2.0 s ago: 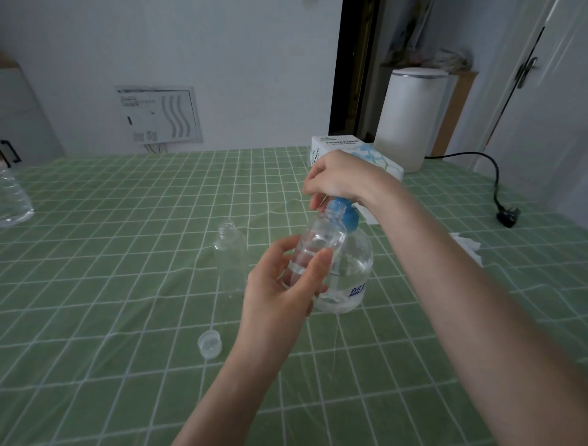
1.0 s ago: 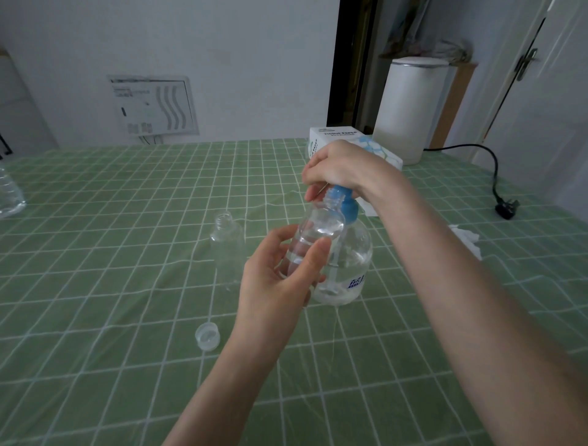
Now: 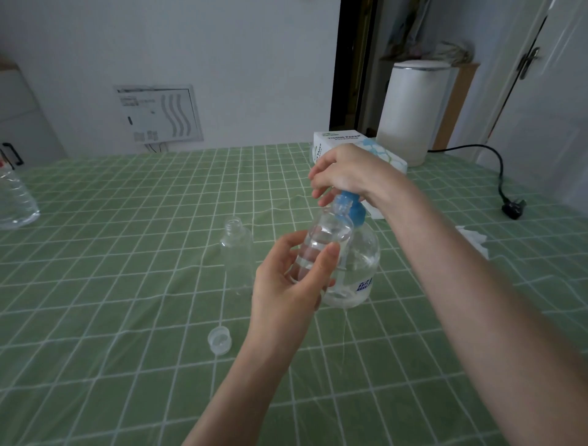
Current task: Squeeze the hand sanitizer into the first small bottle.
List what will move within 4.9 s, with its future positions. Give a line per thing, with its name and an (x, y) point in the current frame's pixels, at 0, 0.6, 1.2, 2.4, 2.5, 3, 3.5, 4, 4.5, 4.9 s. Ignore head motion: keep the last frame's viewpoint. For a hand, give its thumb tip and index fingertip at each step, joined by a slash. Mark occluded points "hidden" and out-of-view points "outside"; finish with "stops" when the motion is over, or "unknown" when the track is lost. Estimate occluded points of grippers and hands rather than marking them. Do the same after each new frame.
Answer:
right hand: (314, 188)/(306, 187) (315, 178)/(311, 176) (312, 185)/(311, 187) (312, 191)/(305, 193) (314, 196)/(305, 199) (311, 185)/(307, 187) (312, 197)/(309, 196) (308, 186)/(307, 186) (312, 189)/(309, 189) (312, 189)/(309, 192)

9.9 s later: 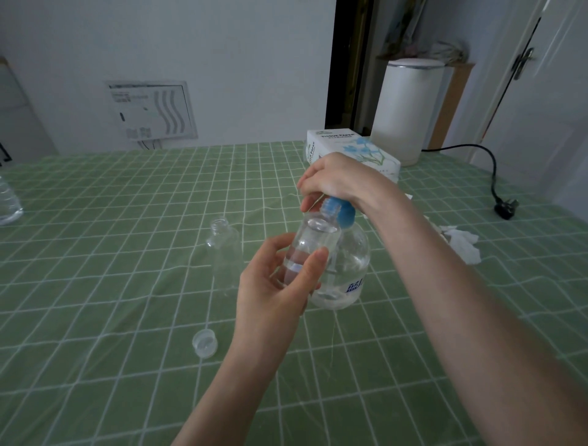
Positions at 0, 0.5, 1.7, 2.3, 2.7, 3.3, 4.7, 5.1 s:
small clear plastic bottle: (309, 249) (309, 245) (309, 249) (308, 249) (308, 245) (312, 246) (187, 262) (157, 283)
left hand: (329, 254)/(325, 241) (331, 249)/(329, 235) (330, 254)/(325, 241) (329, 255)/(322, 241) (329, 253)/(323, 240) (333, 254)/(317, 230) (197, 270)/(188, 234) (170, 283)/(148, 256)
right hand: (305, 193)/(301, 193) (308, 184)/(301, 186) (311, 187)/(303, 189) (307, 193)/(304, 190) (310, 186)/(303, 186) (306, 173)/(303, 177) (330, 169)/(307, 199) (330, 167)/(308, 199)

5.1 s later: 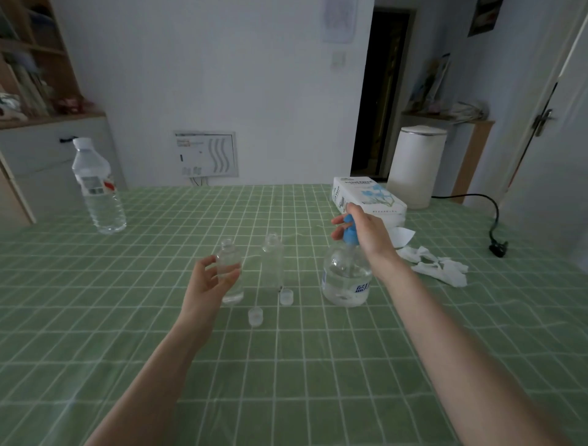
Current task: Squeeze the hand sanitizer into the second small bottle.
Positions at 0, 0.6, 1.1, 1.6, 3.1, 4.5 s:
small clear plastic bottle: (273, 263) (273, 263) (273, 263) (275, 259) (335, 251) (335, 259)
left hand: (237, 273)/(224, 255) (240, 283)/(218, 267) (291, 269)/(256, 247) (285, 253)/(266, 247) (347, 237)/(351, 237) (349, 246)/(353, 247)
right hand: (347, 205)/(331, 225) (348, 207)/(332, 226) (348, 207)/(331, 226) (347, 207)/(329, 227) (322, 192)/(321, 218) (321, 199)/(325, 230)

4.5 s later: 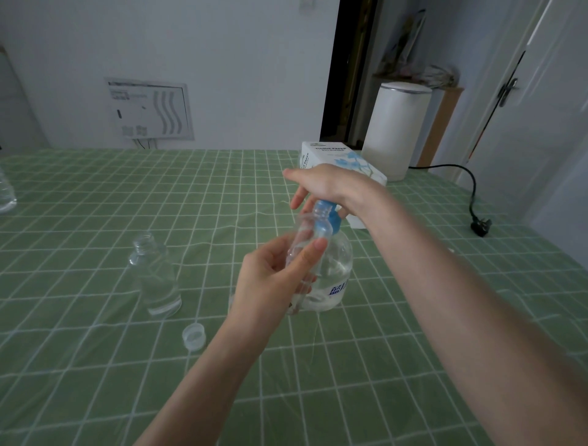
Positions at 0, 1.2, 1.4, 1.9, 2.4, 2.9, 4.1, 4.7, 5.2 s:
left hand: (325, 243)/(329, 241) (326, 246)/(328, 237) (326, 245)/(328, 234) (326, 248)/(325, 232) (325, 249)/(326, 240) (324, 242)/(328, 235) (326, 248)/(326, 241) (323, 243)/(323, 229) (320, 240)/(330, 246)
right hand: (284, 170)/(290, 211) (289, 186)/(291, 204) (289, 185)/(291, 210) (289, 187)/(292, 202) (289, 199)/(288, 216) (288, 190)/(289, 207) (290, 193)/(289, 209) (289, 170)/(290, 199) (293, 193)/(290, 213)

